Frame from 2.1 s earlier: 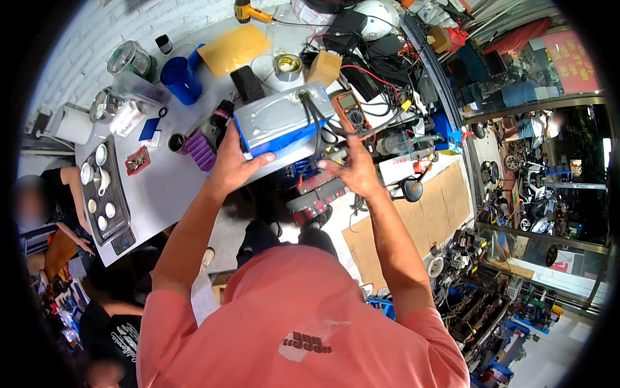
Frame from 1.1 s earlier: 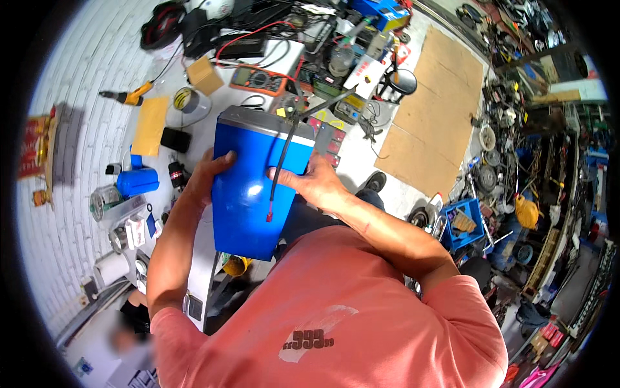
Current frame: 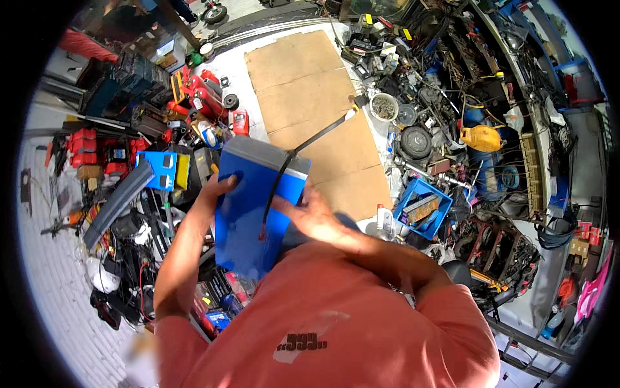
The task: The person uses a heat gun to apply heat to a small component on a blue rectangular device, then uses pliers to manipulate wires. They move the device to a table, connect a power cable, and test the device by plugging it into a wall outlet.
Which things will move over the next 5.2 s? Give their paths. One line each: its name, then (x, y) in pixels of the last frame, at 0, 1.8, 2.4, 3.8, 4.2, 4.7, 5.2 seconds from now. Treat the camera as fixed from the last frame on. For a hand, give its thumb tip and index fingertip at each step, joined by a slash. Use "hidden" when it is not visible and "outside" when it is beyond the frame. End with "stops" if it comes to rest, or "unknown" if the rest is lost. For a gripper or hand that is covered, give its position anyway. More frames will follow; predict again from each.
blue battery pack with cables: (256, 206) outside outside outside outside outside outside
left hand: (233, 176)/(247, 168) outside outside outside outside outside outside
right hand: (272, 204)/(284, 182) outside outside outside outside outside outside

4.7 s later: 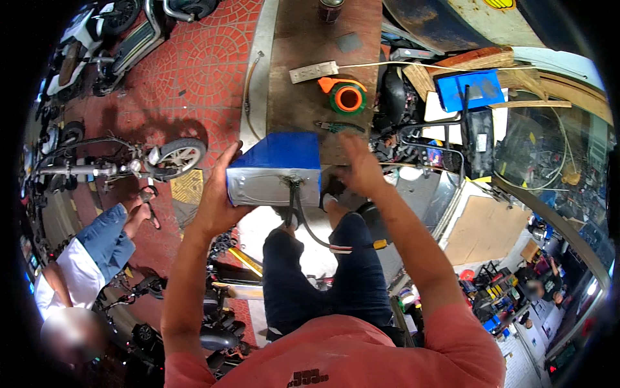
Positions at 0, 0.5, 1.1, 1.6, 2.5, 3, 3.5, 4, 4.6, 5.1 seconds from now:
blue battery pack with cables: (276, 170) (281, 156) stops
orange dispenser with green tape: (346, 95) (346, 95) (341, 96) (381, 146) (489, 321) (547, 296) (595, 248) hidden hidden hidden
green-handled pliers: (340, 127) (338, 132) (358, 117) (373, 163) (474, 327) (537, 302) (587, 257) hidden hidden (573, 202)
left hand: (258, 202)/(235, 145) (255, 269)/(241, 253) (257, 289)/(255, 283) (246, 294)/(247, 289) (464, 267)/(458, 263) (518, 222)/(512, 220) (598, 167)/(602, 155) (592, 156)/(597, 141) (591, 157)/(593, 144) (592, 153)/(596, 147)
right hand: (340, 171)/(339, 133) (346, 145)/(350, 132) (347, 124)/(357, 110) (363, 170)/(377, 159) (475, 320)/(479, 324) (535, 296)/(539, 299) (585, 252)/(587, 252) unknown

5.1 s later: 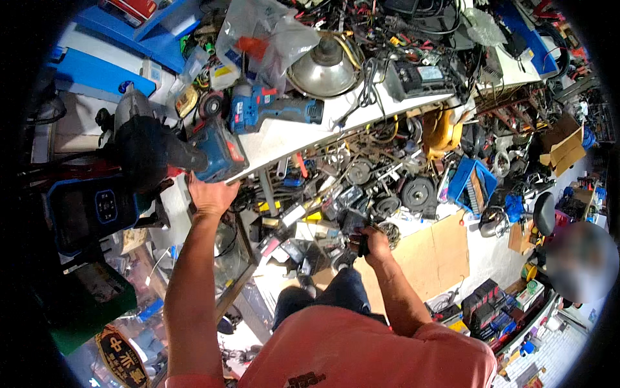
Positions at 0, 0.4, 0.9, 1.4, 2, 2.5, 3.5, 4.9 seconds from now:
green-handled pliers: (362, 243) (368, 20) hidden hidden hidden hidden (306, 18) (306, 18)
left hand: (234, 179)/(221, 162) (239, 172)/(227, 154) (240, 177)/(220, 148) (303, 321)/(298, 317) (293, 334)/(291, 334) (307, 215)/(290, 195) (284, 153)/(281, 148) (291, 164)/(281, 149)
right hand: (364, 225)/(361, 219) (374, 38)/(387, 8) (365, 289)/(367, 280) (418, 304)/(418, 305) (380, 295)/(385, 289) (409, 269)/(411, 263) (410, 37)/(411, 26) unknown

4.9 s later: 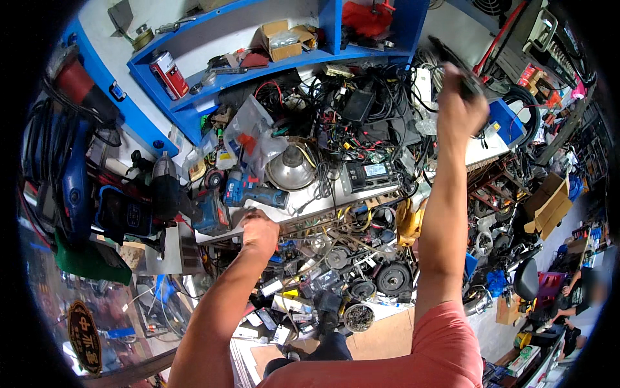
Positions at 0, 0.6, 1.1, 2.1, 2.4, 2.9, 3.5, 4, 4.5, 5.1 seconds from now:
black power adapter with cord: hidden (397, 74) (418, 52) (278, 285) (238, 223) (248, 207) (239, 221) outside hidden hidden
soldering iron: (175, 25) (175, 25) (175, 25) (175, 25) (175, 25) (174, 26) (297, 217) outside outside hidden
left hand: (267, 237)/(262, 224) (267, 235)/(260, 224) (266, 232)/(260, 222) (291, 282)/(284, 255) (274, 220)/(263, 200) (278, 219)/(266, 206) (273, 212)/(260, 194) outside/(231, 368) unknown
right hand: (456, 70)/(446, 77) (399, 71)/(406, 69) (439, 52)/(444, 36) (352, 277)/(342, 269) outside (183, 23)/(190, 19) (343, 280)/(333, 213) unknown

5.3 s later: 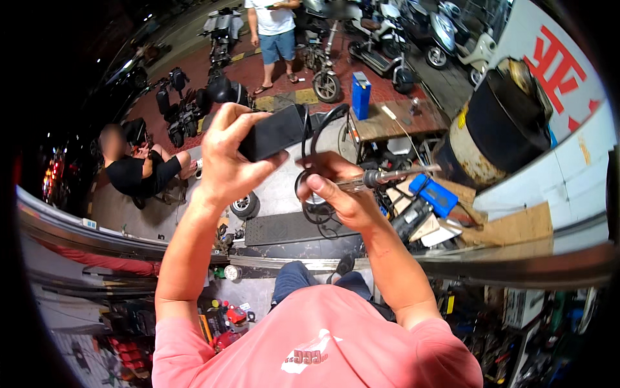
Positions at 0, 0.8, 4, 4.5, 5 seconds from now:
black power adapter with cord: (274, 133) (241, 87) hidden hidden outside
soldering iron: (380, 178) (295, 118) (363, 139) (391, 200) (432, 184)
left hand: (277, 156)/(269, 115) (219, 85)/(234, 58) unknown
right hand: (312, 179)/(304, 167) (255, 122)/(262, 110) (356, 149)/(361, 149) (404, 210)/(409, 209) (436, 194)/(436, 193)

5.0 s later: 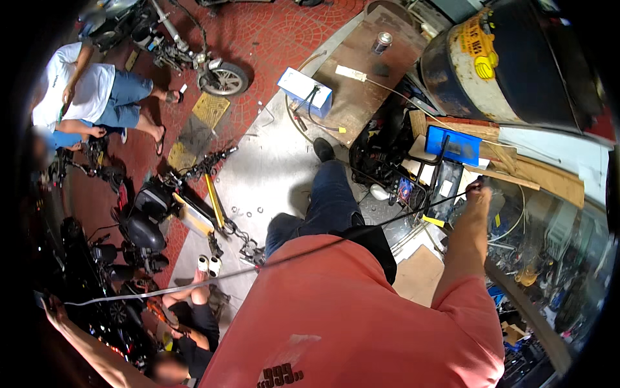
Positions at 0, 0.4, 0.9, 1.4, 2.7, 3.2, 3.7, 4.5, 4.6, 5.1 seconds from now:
black power adapter with cord: hidden (70, 191) (188, 157) (243, 153) (249, 158) (251, 161) (257, 152) stops
soldering iron: (480, 184) (511, 109) (396, 64) (348, 66) (350, 76) (365, 78) (360, 76) (356, 71) (353, 69) hidden
white power strip: (351, 74) (351, 74) (351, 74) (351, 74) (351, 74) (354, 88) (355, 89) stops
right hand: (477, 173)/(478, 174) (497, 105)/(495, 112) (386, 70)/(391, 69) (352, 77)/(358, 71) (354, 89)/(359, 78) (364, 92)/(371, 90) (359, 89)/(364, 85) (358, 80)/(363, 80) (356, 80)/(363, 78) (351, 77)/(355, 74)

